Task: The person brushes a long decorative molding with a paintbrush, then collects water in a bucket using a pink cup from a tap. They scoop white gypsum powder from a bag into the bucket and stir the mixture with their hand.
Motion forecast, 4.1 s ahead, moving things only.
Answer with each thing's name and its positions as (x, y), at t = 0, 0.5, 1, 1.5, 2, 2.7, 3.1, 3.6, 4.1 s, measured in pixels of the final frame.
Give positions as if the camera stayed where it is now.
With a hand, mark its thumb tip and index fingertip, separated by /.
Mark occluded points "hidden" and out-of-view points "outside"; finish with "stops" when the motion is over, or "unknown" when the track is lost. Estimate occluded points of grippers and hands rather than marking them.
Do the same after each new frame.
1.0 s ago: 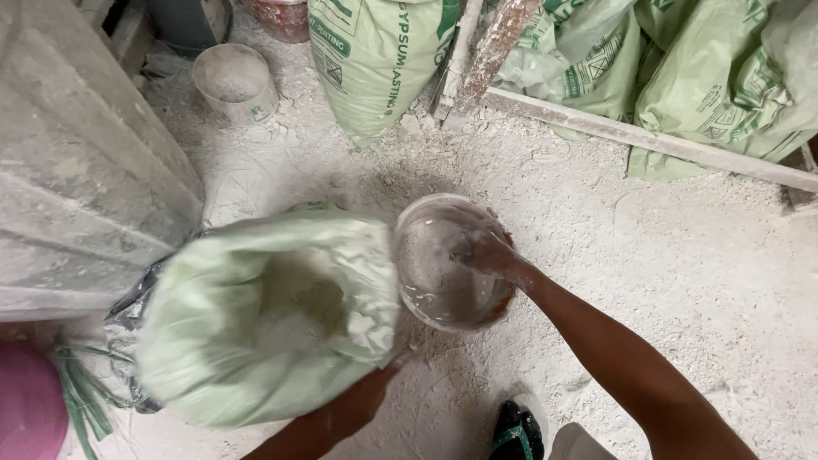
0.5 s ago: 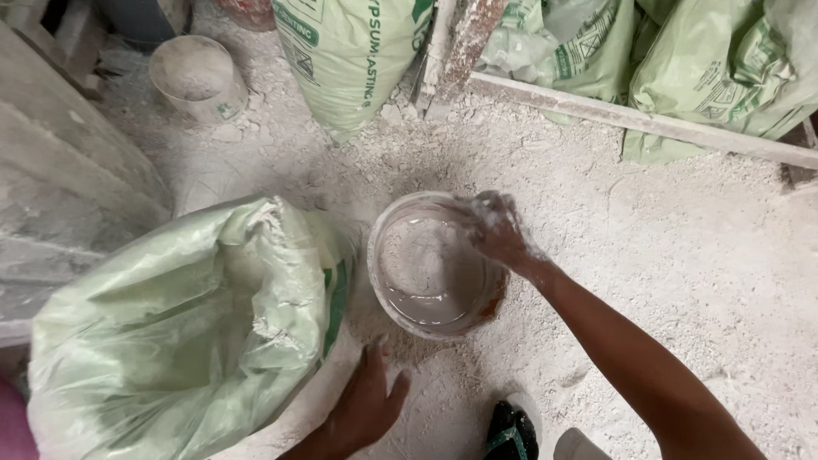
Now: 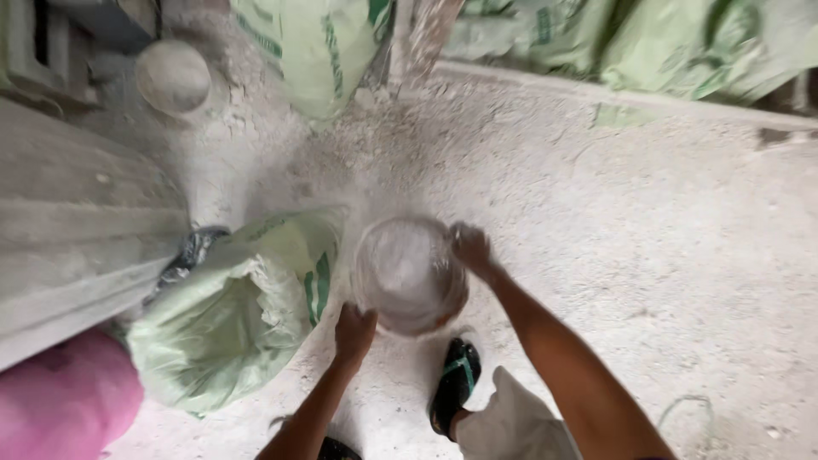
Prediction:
plaster-coated orange mixing bucket: (409, 275) (579, 380) outside hidden outside hidden hidden hidden hidden
left hand: (374, 306)/(362, 312) (470, 291)/(447, 306) outside/(697, 13) outside outside unknown
right hand: (447, 225)/(448, 227) (637, 391)/(630, 393) outside outside outside outside outside outside (414, 268)/(399, 264)

